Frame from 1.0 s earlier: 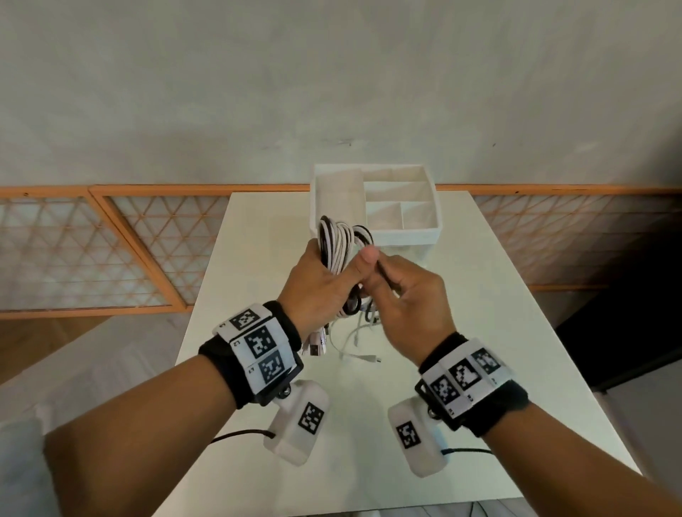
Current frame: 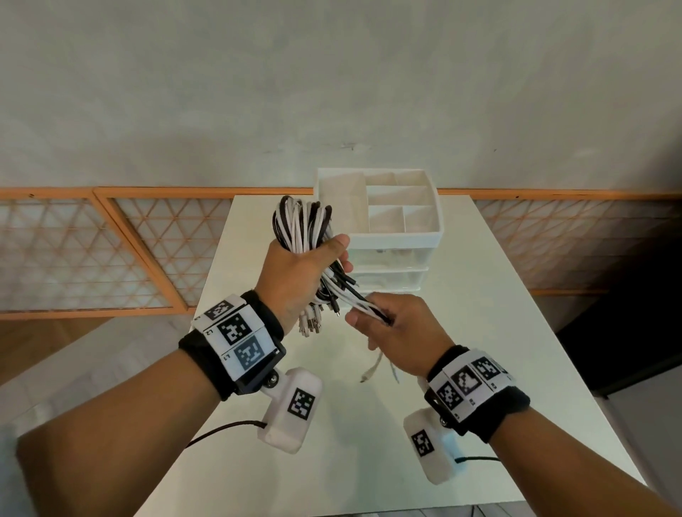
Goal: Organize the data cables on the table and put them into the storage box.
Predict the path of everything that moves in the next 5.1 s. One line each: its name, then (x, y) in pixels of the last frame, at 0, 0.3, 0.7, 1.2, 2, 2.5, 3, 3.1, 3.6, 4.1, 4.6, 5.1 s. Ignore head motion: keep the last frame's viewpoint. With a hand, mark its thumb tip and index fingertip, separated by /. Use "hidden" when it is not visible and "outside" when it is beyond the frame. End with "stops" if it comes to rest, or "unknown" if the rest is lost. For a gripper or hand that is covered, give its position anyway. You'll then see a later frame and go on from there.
bundle of black and white data cables: (312, 259) (363, 302) (363, 296) (328, 268) (340, 277) (328, 273) (333, 284) (330, 288) (333, 288) (331, 282) (339, 262) (354, 278)
left hand: (343, 237)/(341, 244) (396, 323)/(399, 306) (378, 315)/(379, 299) (343, 278)/(345, 271) (355, 299)/(362, 286) (367, 253)/(368, 261) (364, 277)/(369, 277) (362, 280)/(369, 281) (362, 297)/(367, 290) (358, 288)/(366, 274) (363, 273)/(363, 271) (377, 291)/(369, 270)
right hand: (349, 313)/(361, 324) (368, 320)/(373, 314) (372, 301)/(373, 268) (397, 257)/(378, 283) (360, 272)/(357, 276) (354, 280)/(355, 292) (352, 285)/(371, 259) (350, 288)/(371, 259) (354, 282)/(379, 280) (362, 273)/(369, 265) (320, 317)/(342, 230) (341, 318)/(351, 256)

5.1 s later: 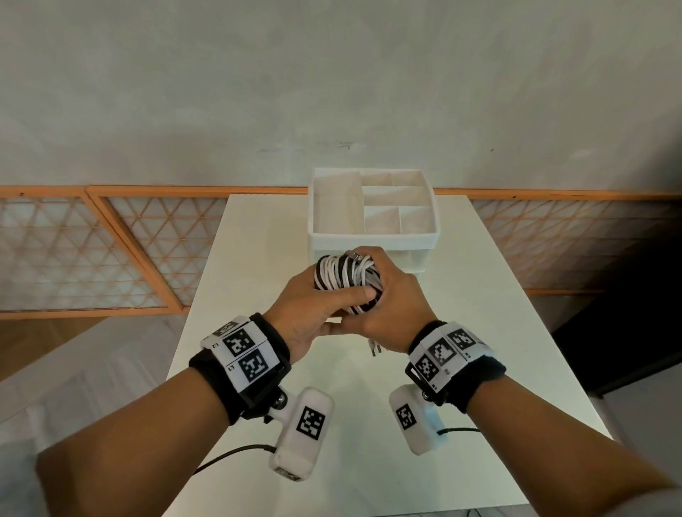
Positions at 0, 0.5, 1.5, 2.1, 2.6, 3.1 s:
bundle of black and white data cables: (348, 281) (364, 299) (398, 276) (354, 300) (366, 304) (371, 291)
clear plastic storage box drawer: hidden hidden (371, 295) (368, 322) (368, 322) (369, 303)
left hand: (372, 295)/(364, 273) (382, 316)/(376, 302) (363, 304)/(365, 292) (349, 295)/(355, 272) (350, 310)/(355, 299) (361, 303)/(352, 297)
right hand: (335, 322)/(346, 258) (350, 327)/(363, 285) (393, 303)/(396, 257) (369, 321)/(354, 284) (352, 312)/(353, 289) (387, 330)/(372, 308)

